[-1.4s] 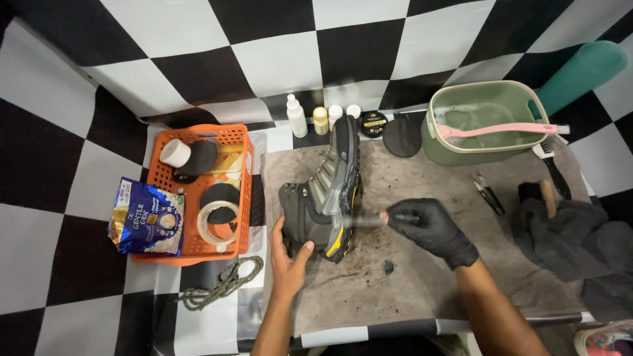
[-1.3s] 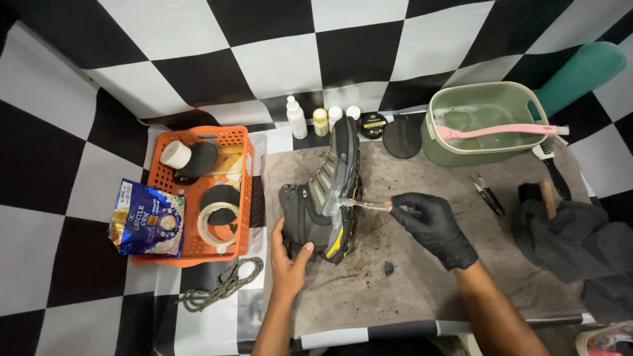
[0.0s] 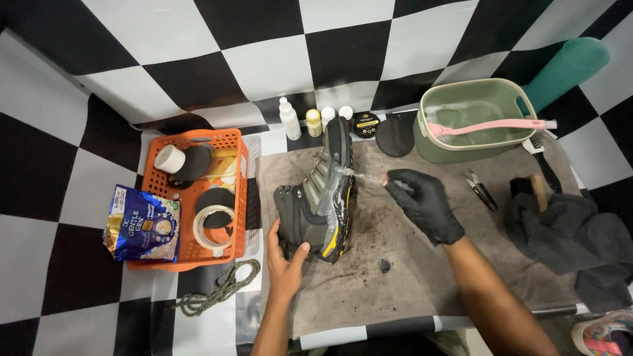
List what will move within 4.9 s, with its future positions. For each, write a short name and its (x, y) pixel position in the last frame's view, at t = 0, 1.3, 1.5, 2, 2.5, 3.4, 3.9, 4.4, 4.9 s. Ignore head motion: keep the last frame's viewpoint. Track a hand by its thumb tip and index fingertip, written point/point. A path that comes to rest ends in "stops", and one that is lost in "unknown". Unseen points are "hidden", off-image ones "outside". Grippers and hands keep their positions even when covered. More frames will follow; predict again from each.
clear toothbrush: (372, 178) (367, 177) (364, 188) (378, 170) (375, 186) (369, 207) (369, 222) (368, 224) (375, 230)
right hand: (384, 183)/(383, 177) (378, 180)/(374, 171) (374, 189)/(371, 187) (390, 174)/(391, 167) (388, 189)/(387, 184) (379, 213)/(377, 211) (379, 223)/(376, 220) (381, 228)/(380, 215) (385, 234)/(383, 224)

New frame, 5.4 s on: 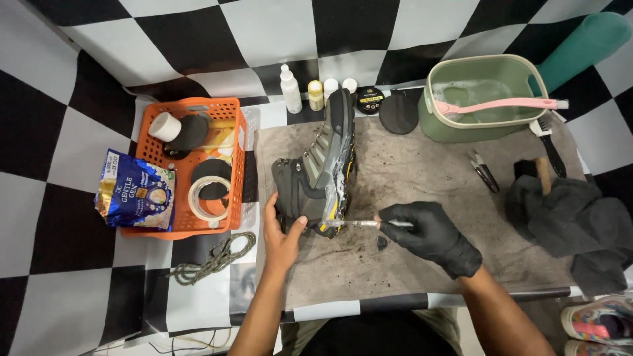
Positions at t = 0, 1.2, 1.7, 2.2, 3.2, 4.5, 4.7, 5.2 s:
gray hiking boot: (319, 173) (320, 173) (318, 174) (319, 174) (330, 178) (317, 173) (319, 177) (312, 187)
clear toothbrush: (367, 223) (365, 218) (364, 229) (370, 204) (478, 111) (501, 140) (488, 144) (444, 182)
left hand: (303, 216)/(277, 192) (303, 216)/(277, 192) (302, 216)/(276, 192) (302, 217)/(276, 193) (307, 202)/(306, 205) (316, 196)/(309, 182) (316, 198)/(310, 183) (331, 223)/(316, 200)
right hand: (380, 228)/(378, 213) (377, 231)/(376, 216) (378, 234)/(376, 221) (381, 204)/(379, 195) (486, 110)/(486, 116) (518, 157)/(508, 152) (503, 157)/(497, 152) (459, 201)/(453, 196)

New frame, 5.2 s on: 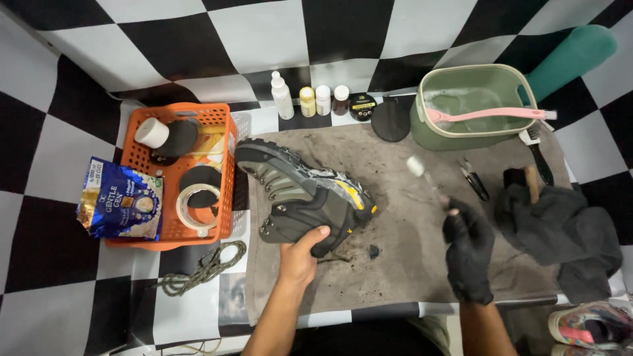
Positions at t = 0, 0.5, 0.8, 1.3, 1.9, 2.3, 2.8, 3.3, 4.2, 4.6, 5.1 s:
gray hiking boot: (306, 195) (308, 196) (308, 196) (309, 194) (308, 194) (309, 194) (308, 195) (322, 194) stops
clear toothbrush: (438, 191) (387, 227) (377, 235) (386, 236) (384, 237) (386, 230) (376, 236) (383, 230) (409, 216) stops
white spray bottle: (282, 97) (282, 97) (282, 97) (282, 97) (282, 97) (282, 97) (282, 97) (282, 97) (282, 93) (287, 153) (333, 275)
left hand: (325, 231)/(309, 207) (328, 228)/(318, 209) (326, 227)/(317, 208) (325, 226)/(316, 207) (323, 225)/(314, 206) (324, 226)/(318, 208) (324, 228)/(318, 208) (334, 232)/(322, 210) (290, 91)/(273, 98) (288, 169)/(286, 128) (350, 266)/(338, 288)
right hand: (453, 210)/(447, 205) (403, 238)/(399, 224) (395, 245)/(390, 231) (401, 246)/(396, 231) (402, 248)/(398, 233) (398, 240)/(394, 224) (392, 244)/(386, 232) (399, 240)/(391, 226) (419, 231)/(421, 221) (423, 233)/(423, 222) (424, 232)/(425, 222)

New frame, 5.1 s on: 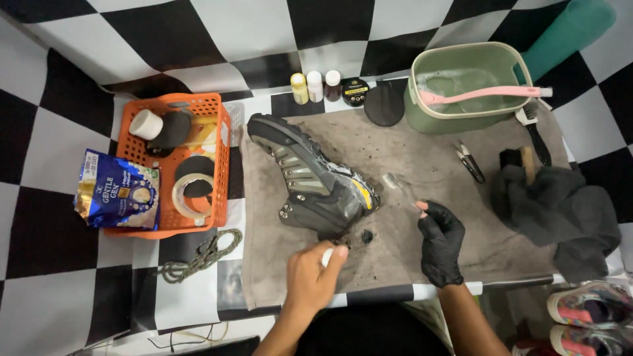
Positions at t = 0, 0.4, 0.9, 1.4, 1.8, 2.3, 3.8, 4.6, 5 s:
clear toothbrush: (409, 199) (410, 199) (400, 209) (380, 230) (381, 230) (386, 216) (452, 151) (381, 218) (390, 209)
white spray bottle: (327, 257) (325, 239) (310, 237) (233, 87) (265, 88) stops
left hand: (343, 248)/(333, 271) (337, 230)/(317, 255) (326, 226)/(320, 252) (236, 102)/(235, 75) (271, 95)/(268, 77) (271, 83)/(254, 86) (310, 245)/(303, 239) (312, 231)/(303, 242) (312, 231)/(306, 241)
right hand: (420, 215)/(422, 205) (421, 216)/(422, 205) (414, 221)/(413, 211) (396, 241)/(390, 228) (396, 242)/(392, 229) (396, 228)/(393, 214) (475, 163)/(462, 162) (396, 229)/(390, 216) (402, 220)/(399, 206)

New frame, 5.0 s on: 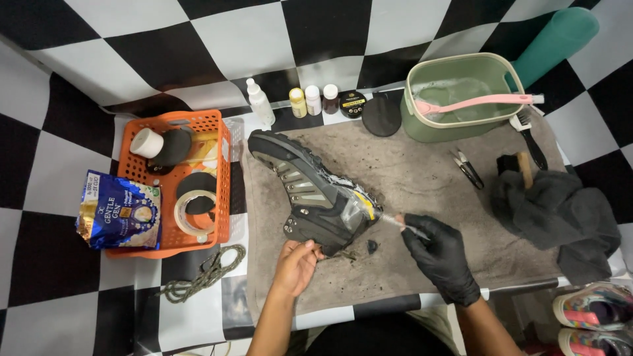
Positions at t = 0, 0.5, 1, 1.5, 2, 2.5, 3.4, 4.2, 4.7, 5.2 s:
clear toothbrush: (391, 219) (392, 231) (386, 240) (395, 224) (383, 232) (385, 228) (397, 222) (400, 229) (394, 223) (383, 210)
right hand: (403, 229)/(400, 215) (407, 242)/(400, 231) (403, 248)/(396, 240) (409, 237)/(405, 223) (395, 242)/(390, 228) (398, 238)/(394, 223) (412, 235)/(407, 222) (417, 243)/(412, 228) (407, 235)/(404, 223) (398, 221)/(396, 209)

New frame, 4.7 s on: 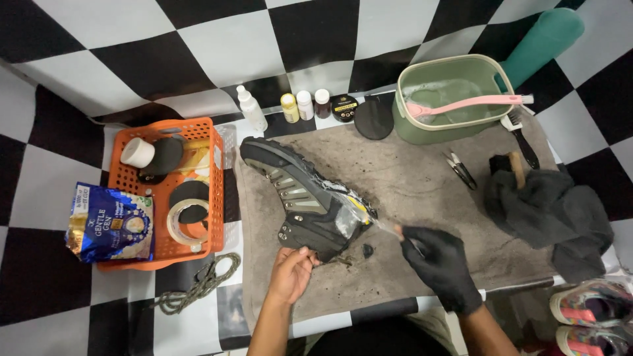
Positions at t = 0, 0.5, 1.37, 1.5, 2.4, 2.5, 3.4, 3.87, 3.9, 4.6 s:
clear toothbrush: (389, 227) (377, 215) (397, 242) (391, 222) (363, 200) (373, 207) (395, 227) (360, 202) (365, 205) (366, 205)
right hand: (402, 240)/(399, 228) (392, 226)/(390, 213) (413, 253)/(411, 244) (403, 236)/(402, 226) (383, 212)/(374, 201) (390, 218)/(384, 205) (415, 242)/(410, 230) (379, 215)/(373, 201) stops

